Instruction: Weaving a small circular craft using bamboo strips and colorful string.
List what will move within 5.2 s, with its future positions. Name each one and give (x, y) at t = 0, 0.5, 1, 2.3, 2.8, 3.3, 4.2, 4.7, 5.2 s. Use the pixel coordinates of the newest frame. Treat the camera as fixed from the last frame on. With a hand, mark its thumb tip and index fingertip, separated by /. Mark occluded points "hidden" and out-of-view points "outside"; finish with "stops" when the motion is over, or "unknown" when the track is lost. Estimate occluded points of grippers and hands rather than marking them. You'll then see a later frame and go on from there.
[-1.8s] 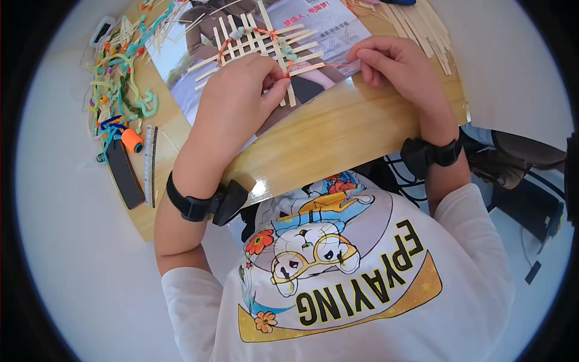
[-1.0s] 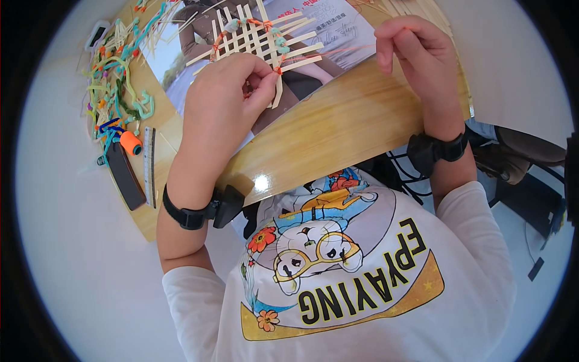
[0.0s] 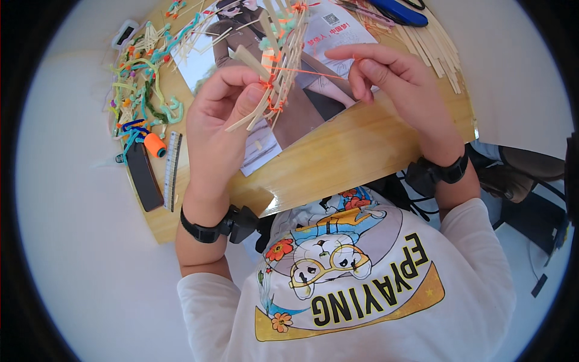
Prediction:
woven bamboo strip lattice: (282, 62) (273, 55) (268, 53) (276, 72) (264, 60) (265, 49) (245, 60) (246, 70) (248, 65)
orange string: (321, 74) (279, 73) (264, 74) (283, 169) (278, 79) (270, 70) (286, 88) stops
left hand: (260, 91)/(261, 83) (229, 89)/(242, 86) (237, 93)/(245, 86) (224, 146)/(228, 136) (251, 104)/(246, 91) (266, 103)/(255, 96) (273, 95)/(269, 82) (268, 92)/(269, 87) (261, 89)/(261, 85)
right hand: (358, 69)/(331, 65) (311, 54)/outside (283, 73)/(280, 68) (371, 329)/(321, 337) (297, 84)/(294, 68) (289, 81)/(284, 70) (292, 76)/(289, 75) (285, 86)/(283, 83) (288, 82)/(285, 79)

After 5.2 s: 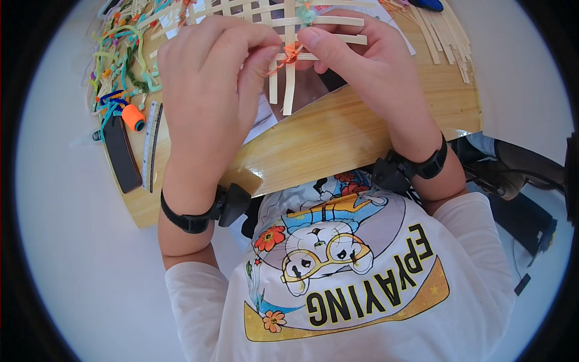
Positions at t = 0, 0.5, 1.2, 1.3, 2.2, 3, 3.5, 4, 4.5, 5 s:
woven bamboo strip lattice: (249, 20) (248, 22) (245, 23) (244, 24) (245, 27) (248, 47) (248, 49) (233, 53) (218, 113) (262, 57)
orange string: (288, 52) (293, 52) (291, 53) (289, 54) (271, 43) (201, 70) (201, 75) (214, 59) (213, 60) (195, 54)
left hand: (261, 48)/(262, 43) (270, 57)/(279, 42) (270, 53)/(275, 37) (265, 54)/(270, 38) (257, 49)/(250, 44) (131, 39)/(155, 31) (147, 44)/(170, 27) (157, 21)/(178, 31) (142, 23)/(158, 51) (75, 61)/(105, 33)
right hand: (296, 40)/(290, 40) (297, 41)/(289, 40) (297, 39)/(286, 38) (293, 50)/(287, 48) (292, 46)/(287, 45) (284, 48)/(286, 49) (286, 46)/(291, 55) (282, 10)/(277, 7) (290, 105)/(272, 70) (338, 10)/(329, 3)

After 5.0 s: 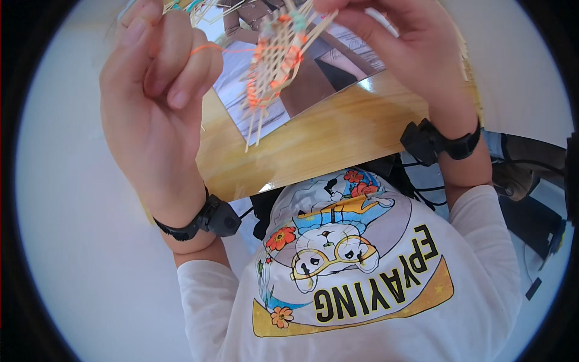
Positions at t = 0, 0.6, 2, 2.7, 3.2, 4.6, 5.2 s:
woven bamboo strip lattice: (275, 60) (331, 68) (332, 58) (306, 64) (283, 98) (290, 112) (294, 119)
orange string: (222, 50) (270, 78) (304, 40) outside (294, 35) (313, 70) (298, 72)
left hand: (119, 42)/(147, 24) (225, 50)/(236, 54) (245, 47)/(241, 19) (247, 42)/(243, 31) (265, 58)/(262, 53) (281, 67)/(274, 65) (295, 78)/(290, 71)
right hand: (337, 17)/(329, 11) (264, 57)/(260, 53) (304, 30)/(295, 34) outside (295, 22)/(289, 27) (305, 43)/(296, 51) (312, 62)/(294, 56)

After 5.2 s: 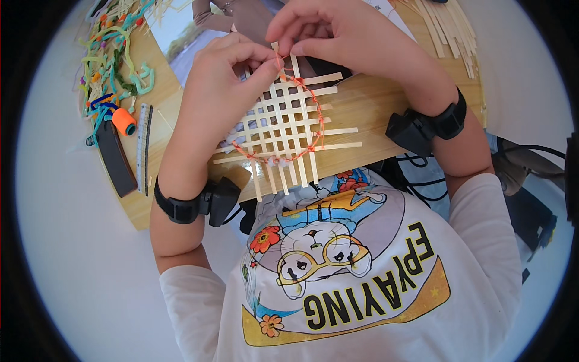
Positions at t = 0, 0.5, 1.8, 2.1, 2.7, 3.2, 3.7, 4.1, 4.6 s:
woven bamboo strip lattice: (277, 118) (278, 111) (273, 102) (272, 103) (270, 102) (268, 102) (263, 100) (265, 99) (264, 107)
orange string: (281, 62) (287, 65) (300, 56) (299, 63) (288, 41) (256, 22) (233, 19) (256, 25) (271, 64)
left hand: (278, 68)/(272, 59) (274, 75)/(266, 59) (280, 67)/(279, 55) (276, 65)/(275, 57) (289, 57)/(273, 36) (271, 47)/(268, 41) (256, 38)/(258, 30) (260, 51)/(251, 32) (270, 70)/(267, 55)
right hand: (298, 50)/(276, 43) (301, 64)/(281, 53) (315, 50)/(305, 50) (320, 55)/(309, 48) (295, 31)/(276, 20) (286, 9)/(274, 5) (283, 47)/(278, 41) (279, 40)/(272, 44) (302, 55)/(290, 62)

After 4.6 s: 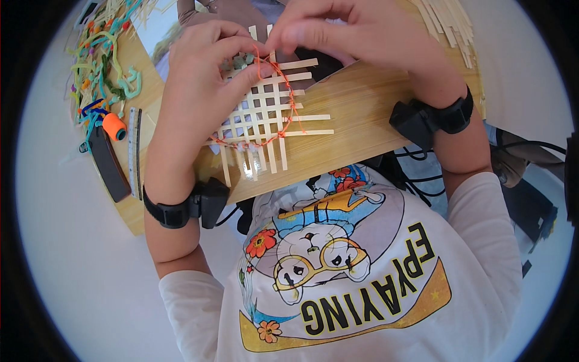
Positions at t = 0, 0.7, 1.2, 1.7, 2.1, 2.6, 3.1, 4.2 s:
orange string: (258, 59) (274, 68) (266, 54) (263, 54) (259, 40) (252, 50) (252, 41) (290, 38)
left hand: (258, 66)/(254, 50) (256, 59)/(256, 50) (257, 57)/(254, 48) (256, 57)/(252, 47) (255, 59)/(253, 45) (262, 55)/(254, 45) (258, 52)/(251, 44) (258, 51)/(251, 45)
right hand: (288, 48)/(276, 55) (294, 48)/(285, 35) (284, 36)/(276, 26) (284, 58)/(272, 50) (267, 30)/(271, 33) (268, 36)/(272, 37) (269, 34)/(272, 36) (302, 38)/(297, 35)

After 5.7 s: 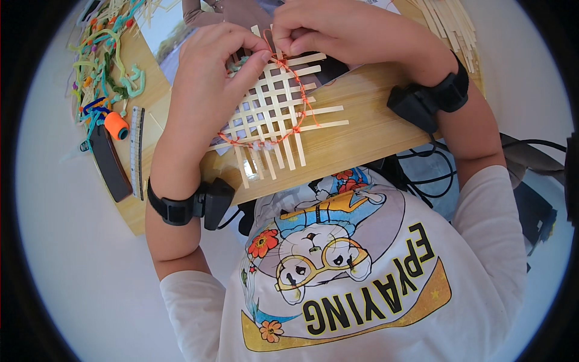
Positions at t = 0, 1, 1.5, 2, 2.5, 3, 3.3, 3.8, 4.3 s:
woven bamboo strip lattice: (263, 102) (264, 101) (264, 100) (268, 99) (271, 104) (268, 107) (269, 107) (265, 131) (317, 112)
orange string: (268, 38) (271, 40) (287, 50) (308, 78) (292, 24) (289, 34) (294, 30) (291, 32) (297, 6)
left hand: (265, 56)/(257, 50) (266, 55)/(257, 49) (263, 56)/(260, 47) (265, 54)/(261, 48) (272, 65)/(272, 57) (275, 70)/(276, 65) (283, 67)/(276, 52) (225, 22)/outside (251, 91)/(258, 66)
right hand: (295, 56)/(294, 52) (293, 58)/(284, 52) (300, 58)/(298, 50) (355, 112)/(363, 109) outside outside outside outside unknown

